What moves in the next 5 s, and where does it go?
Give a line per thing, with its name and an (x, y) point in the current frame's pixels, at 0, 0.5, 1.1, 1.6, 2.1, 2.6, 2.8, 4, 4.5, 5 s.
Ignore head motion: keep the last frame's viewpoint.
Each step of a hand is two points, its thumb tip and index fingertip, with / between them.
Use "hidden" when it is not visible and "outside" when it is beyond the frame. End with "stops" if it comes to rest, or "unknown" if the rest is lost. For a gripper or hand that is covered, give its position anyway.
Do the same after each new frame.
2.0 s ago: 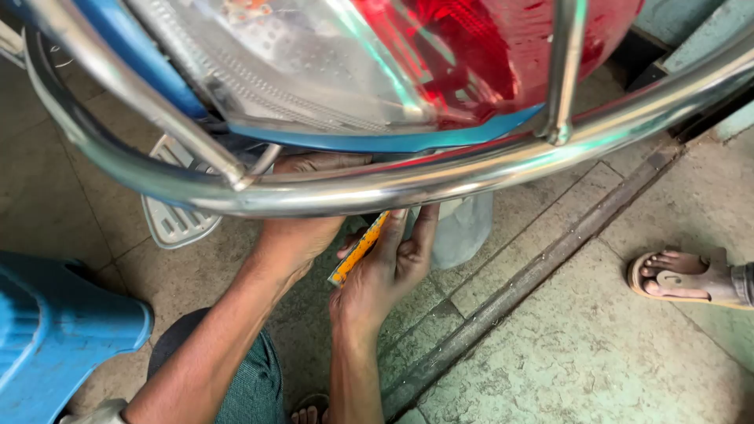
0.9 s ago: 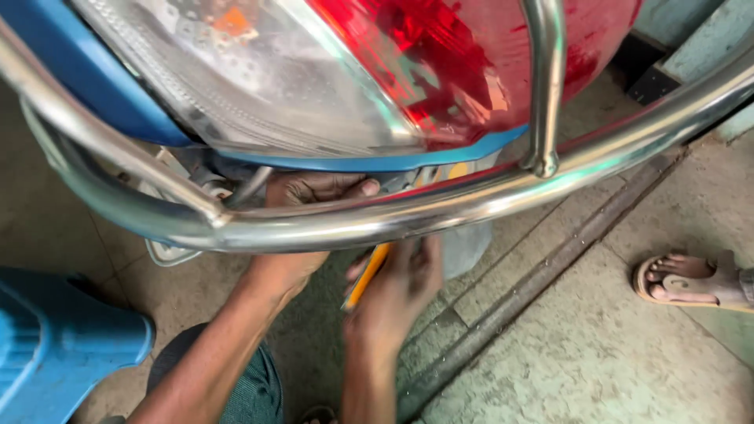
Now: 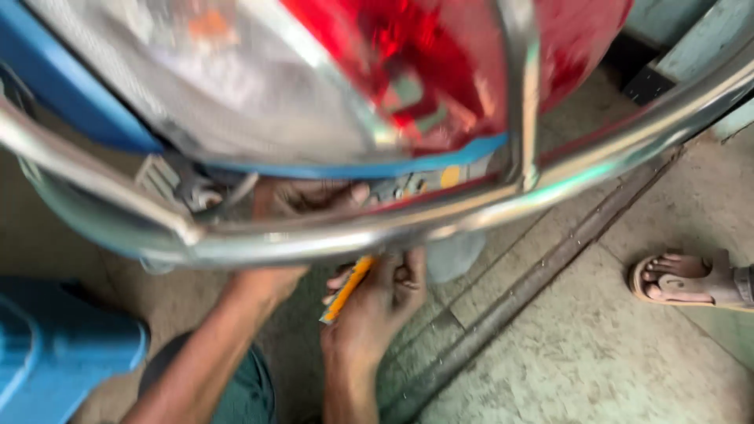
orange hacksaw blade: (362, 267) (368, 258) (366, 261) (367, 258) (361, 250) (359, 271) (357, 246) (352, 261) (356, 269) (360, 262)
left hand: (360, 195)/(365, 187) (358, 196)/(360, 178) (360, 202)/(365, 197) (356, 201)/(363, 193) (355, 214)/(358, 208) (349, 202)/(357, 203) (348, 204)/(358, 208) (350, 209)/(331, 187) (351, 200)/(340, 195) (355, 201)/(360, 202)
right hand: (393, 238)/(384, 221) (399, 228)/(387, 209) (397, 235)/(384, 224) (399, 234)/(388, 227) (392, 227)/(395, 203) (392, 238)/(397, 212) (392, 221)/(393, 199) (380, 234)/(389, 212) (390, 237)/(371, 228) (393, 229)/(377, 220)

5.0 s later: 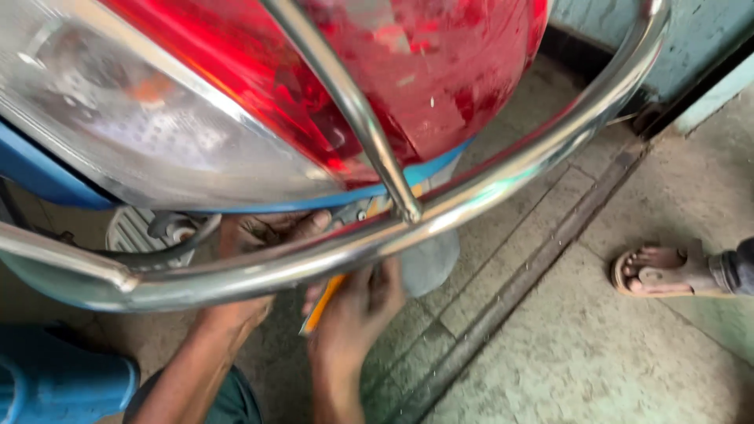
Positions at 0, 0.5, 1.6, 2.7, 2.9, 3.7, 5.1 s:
orange hacksaw blade: (335, 284) (330, 298) (322, 279) (312, 209) (319, 208) (337, 206) (343, 219)
left hand: (325, 221)/(331, 221) (322, 224)/(323, 216) (317, 228)/(317, 215) (284, 250)/(266, 218) (282, 253)/(260, 215) (289, 257)/(284, 238) (313, 250)/(311, 242)
right hand: (368, 247)/(351, 238) (365, 258)/(358, 241) (361, 246)/(373, 229) (294, 273)/(315, 251) (303, 264)/(316, 243) (321, 266)/(331, 246) (337, 273)/(347, 257)

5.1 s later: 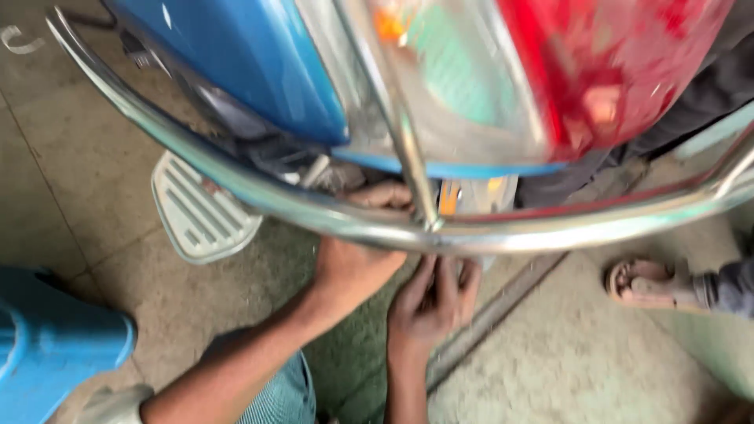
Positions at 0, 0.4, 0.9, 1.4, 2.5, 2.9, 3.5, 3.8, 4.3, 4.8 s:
orange hacksaw blade: (448, 203) (447, 211) (442, 218) (438, 222) (401, 239) (405, 243) (428, 205) (421, 205) (490, 283) (485, 278)
left hand: (427, 226)/(425, 219) (430, 214)/(421, 210) (427, 215)/(421, 212) (422, 218)/(416, 216) (378, 242)/(387, 247) (382, 228)/(376, 230) (388, 235)/(394, 214) (381, 239)/(400, 220) (402, 248)/(383, 231) (427, 242)/(423, 234)
right hand: (435, 252)/(446, 239) (440, 249)/(451, 223) (439, 248)/(454, 225) (436, 259)/(442, 241) (400, 249)/(399, 235) (408, 248)/(400, 253) (421, 247)/(418, 227) (419, 246)/(416, 227) (514, 279)/(468, 281) (516, 252)/(507, 235)

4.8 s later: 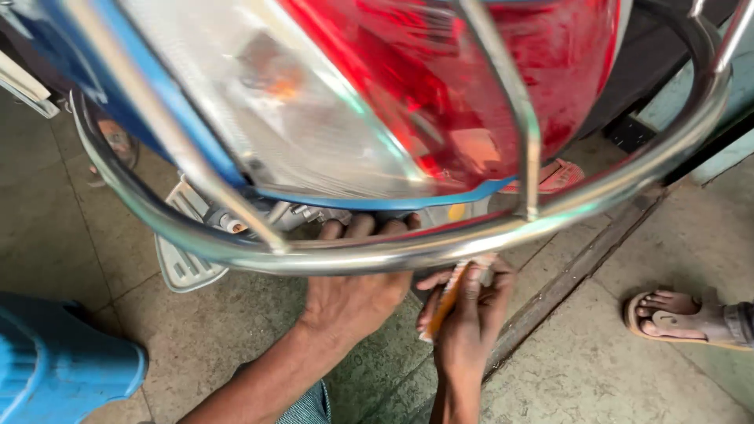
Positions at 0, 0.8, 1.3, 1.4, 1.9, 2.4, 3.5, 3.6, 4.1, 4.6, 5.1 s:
orange hacksaw blade: (449, 294) (391, 291) (395, 289) (395, 284) (398, 283) (403, 281) (403, 281) (407, 275) (406, 276) (402, 275) (402, 271)
left hand: (396, 261)/(391, 254) (408, 247)/(417, 218) (414, 240)/(399, 222) (411, 231)/(389, 237) (410, 230)/(388, 221) (394, 234)/(379, 235) (402, 235)/(386, 232) (405, 238)/(388, 231) (401, 239)/(380, 237) (399, 240)/(376, 235) (393, 235)/(384, 229)
right hand: (476, 268)/(470, 252) (413, 256)/(405, 252) (415, 252)/(411, 241) (412, 252)/(404, 242) (414, 251)/(410, 234) (421, 252)/(419, 229) (418, 254)/(418, 229) (423, 243)/(411, 229) (422, 246)/(436, 219) (419, 245)/(415, 229) (417, 238)/(411, 230)

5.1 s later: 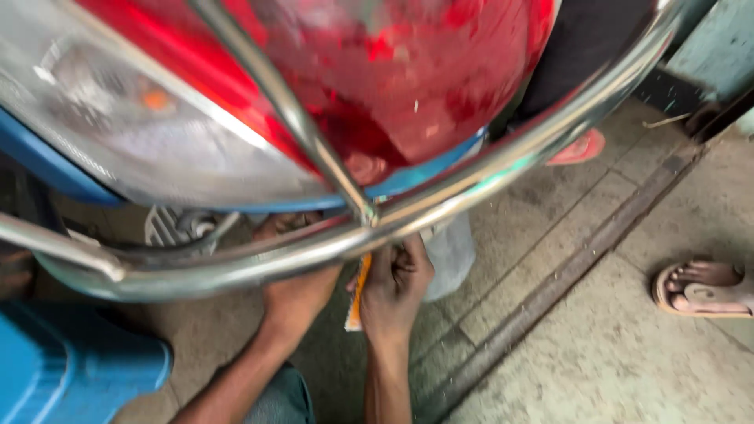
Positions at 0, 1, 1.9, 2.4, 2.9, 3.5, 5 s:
left hand: (352, 233)/(339, 228) (345, 223)/(329, 236) (346, 227)/(332, 228) (354, 250)/(349, 239) (353, 257)/(347, 238) (320, 243)/(320, 215) (330, 253)/(333, 239)
right hand: (379, 235)/(373, 225) (381, 236)/(375, 219) (381, 241)/(397, 210) (377, 247)/(395, 210) (349, 284)/(390, 245) (361, 267)/(394, 225) (367, 279)/(393, 237)

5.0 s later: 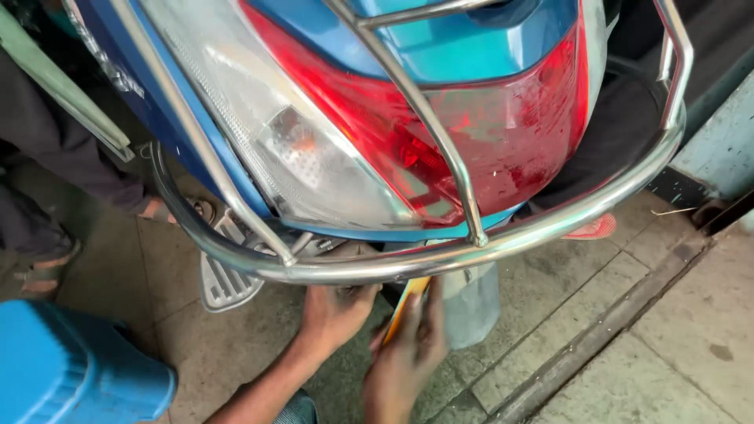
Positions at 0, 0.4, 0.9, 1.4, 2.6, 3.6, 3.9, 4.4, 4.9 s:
orange hacksaw blade: (413, 291) (412, 284) (407, 282) (413, 276) (402, 296) (398, 292) (405, 287) (407, 287) (402, 293)
left hand: (381, 271)/(384, 260) (378, 271)/(374, 262) (377, 267)/(374, 263) (380, 263)/(375, 256) (372, 274)/(364, 263) (378, 272)/(367, 251) (373, 268)/(355, 241) (347, 261)/(332, 273) (339, 263)/(325, 248)
right hand: (416, 294)/(437, 264) (413, 286)/(436, 259) (407, 285)/(433, 259) (413, 282)/(433, 254) (415, 283)/(428, 261) (398, 296)/(421, 267) (412, 286)/(431, 259) (402, 291)/(424, 261) (399, 305)/(418, 269)

